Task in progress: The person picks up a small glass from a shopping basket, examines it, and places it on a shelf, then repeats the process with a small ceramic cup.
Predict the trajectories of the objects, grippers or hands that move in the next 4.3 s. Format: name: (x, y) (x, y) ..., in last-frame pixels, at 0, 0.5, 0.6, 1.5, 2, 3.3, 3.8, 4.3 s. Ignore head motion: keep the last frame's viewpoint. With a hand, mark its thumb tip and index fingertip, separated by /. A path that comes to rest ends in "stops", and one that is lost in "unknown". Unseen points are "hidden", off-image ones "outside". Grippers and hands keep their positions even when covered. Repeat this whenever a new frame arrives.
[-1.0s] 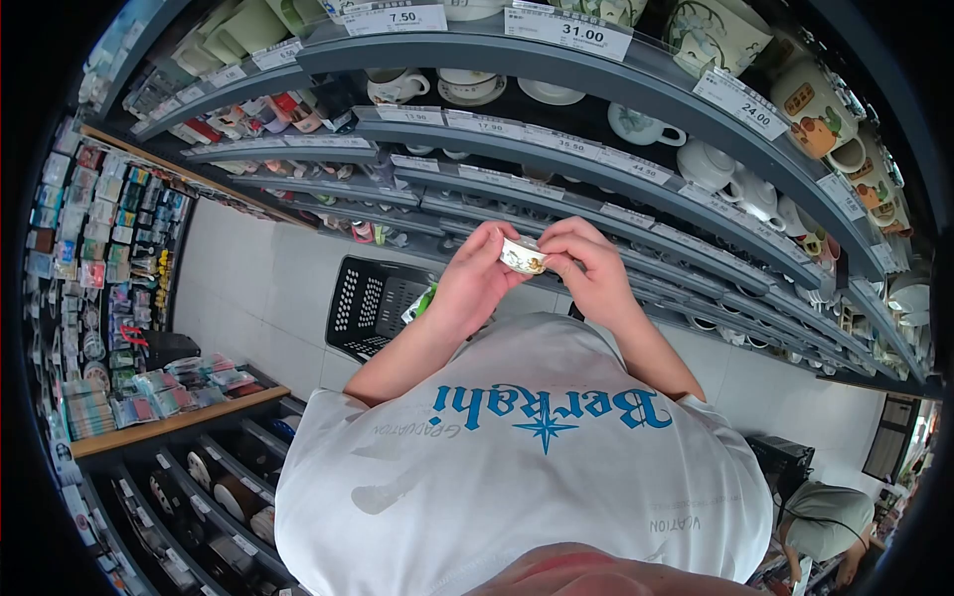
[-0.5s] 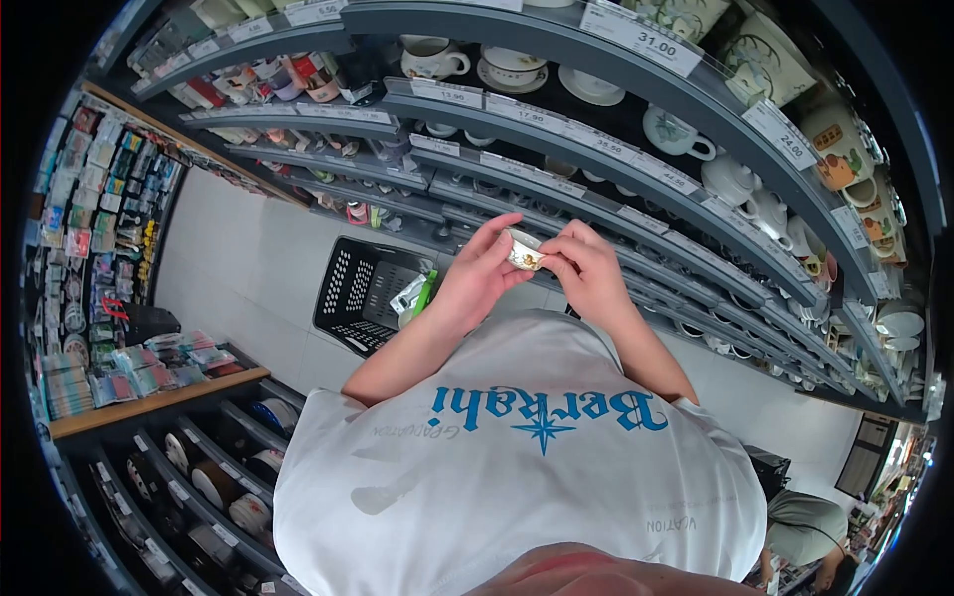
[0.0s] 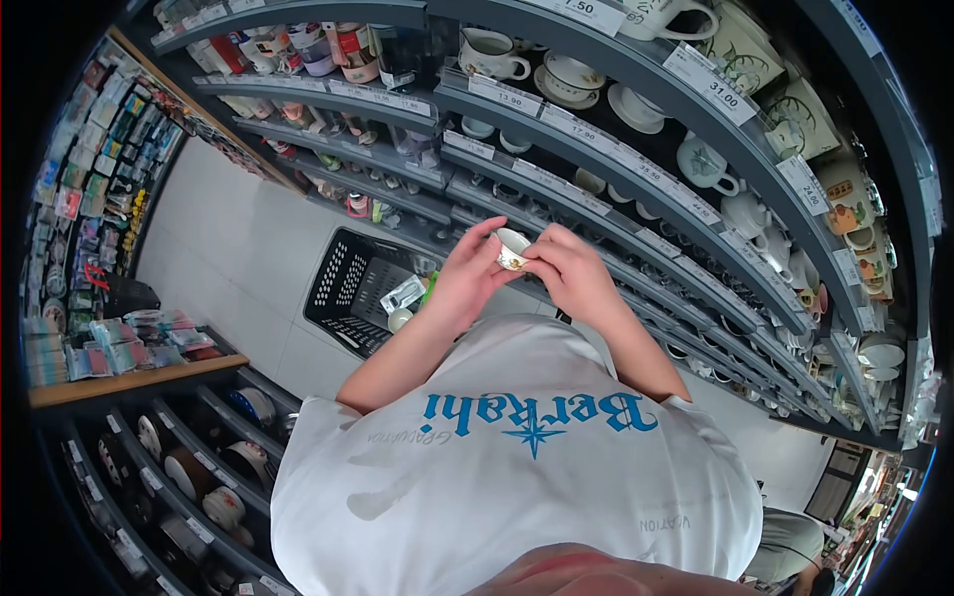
small white patterned ceramic cup: (513, 249) (533, 209) (542, 200) hidden hidden hidden hidden hidden
left hand: (490, 234)/(506, 221) (514, 204)/(520, 191) (526, 200)/(530, 186) (533, 156)/(535, 159) (535, 163)/(531, 174) (491, 162)/(494, 163) (417, 320)/(411, 319) (428, 339)/(417, 334)
right hand: (532, 266)/(530, 256) (550, 232)/(544, 225) (558, 223)/(552, 215) (565, 166)/(570, 152) (564, 163)/(573, 145) (582, 191)/(586, 177) (485, 279)/(472, 259) (428, 338)/(422, 333)

